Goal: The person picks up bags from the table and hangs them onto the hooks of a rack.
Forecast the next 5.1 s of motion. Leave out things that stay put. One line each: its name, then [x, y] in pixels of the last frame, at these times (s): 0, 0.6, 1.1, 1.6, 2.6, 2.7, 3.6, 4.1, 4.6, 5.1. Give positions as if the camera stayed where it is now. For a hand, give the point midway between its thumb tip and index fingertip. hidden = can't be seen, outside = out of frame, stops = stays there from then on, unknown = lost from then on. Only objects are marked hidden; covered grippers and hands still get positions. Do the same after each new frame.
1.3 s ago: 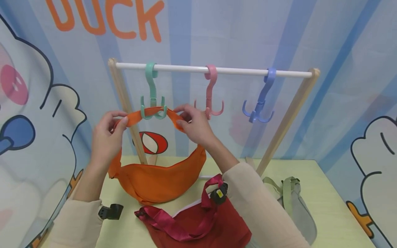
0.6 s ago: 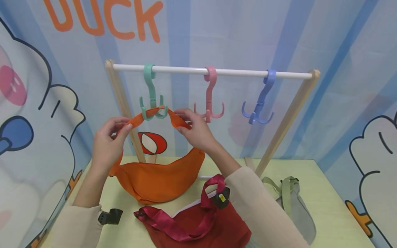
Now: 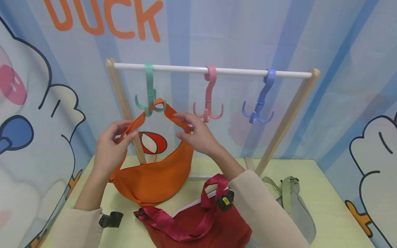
left hand: [139, 127] [139, 128] [137, 129] [139, 133] [164, 157] [165, 159] [180, 187] [186, 206] [186, 219] [185, 222]
right hand: [176, 125] [180, 134] [186, 139] [196, 144] [209, 163] [210, 164] [211, 182] [211, 189] [210, 191] [207, 193]

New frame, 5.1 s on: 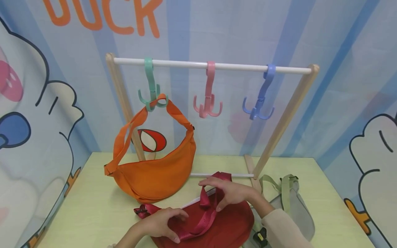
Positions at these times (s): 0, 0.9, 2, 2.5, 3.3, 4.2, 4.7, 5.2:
left hand: [185, 220] [181, 223] [178, 221] [177, 220] [178, 220] [176, 218] [176, 214] [176, 207]
right hand: [207, 191] [210, 200] [208, 198] [206, 199] [207, 198] [211, 198] [213, 197] [213, 192]

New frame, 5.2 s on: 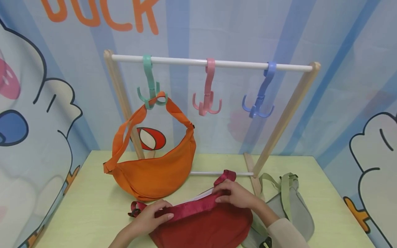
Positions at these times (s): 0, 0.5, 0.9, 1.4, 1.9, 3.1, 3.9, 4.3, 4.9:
left hand: [175, 205] [175, 200] [172, 196] [172, 193] [173, 191] [173, 185] [173, 182] [172, 180] [172, 177]
right hand: [212, 191] [214, 186] [215, 179] [215, 182] [216, 181] [218, 179] [221, 180] [218, 176] [219, 171]

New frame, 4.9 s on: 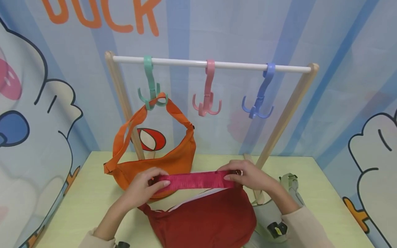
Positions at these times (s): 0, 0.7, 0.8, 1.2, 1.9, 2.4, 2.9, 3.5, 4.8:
dark red bag with white zipper: [203, 220] [204, 221] [204, 221] [205, 220] [205, 218] [205, 217] [205, 217] [203, 213] [200, 202]
left hand: [172, 177] [172, 172] [172, 171] [173, 165] [173, 158] [173, 153] [173, 152] [174, 148] [172, 134]
right hand: [219, 172] [220, 168] [221, 167] [225, 158] [225, 150] [228, 144] [227, 143] [228, 138] [229, 122]

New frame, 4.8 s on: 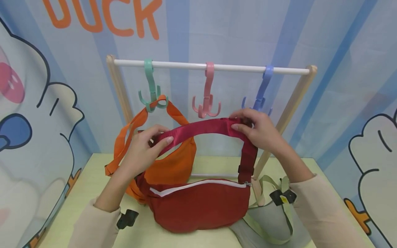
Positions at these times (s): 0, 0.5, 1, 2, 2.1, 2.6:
dark red bag with white zipper: [200, 203] [202, 199] [201, 193] [197, 175] stops
left hand: [173, 136] [173, 132] [173, 127] [174, 117] [174, 116] [172, 112]
right hand: [228, 124] [228, 117] [228, 109] [230, 97] [229, 96] [229, 93]

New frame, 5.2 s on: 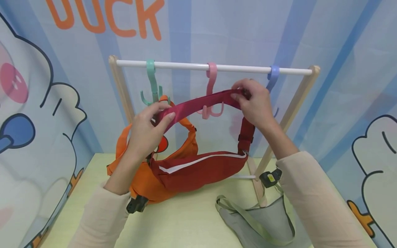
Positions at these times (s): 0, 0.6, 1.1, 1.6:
left hand: [175, 113] [172, 117] [171, 120] [172, 122]
right hand: [230, 94] [227, 98] [226, 101] [226, 103]

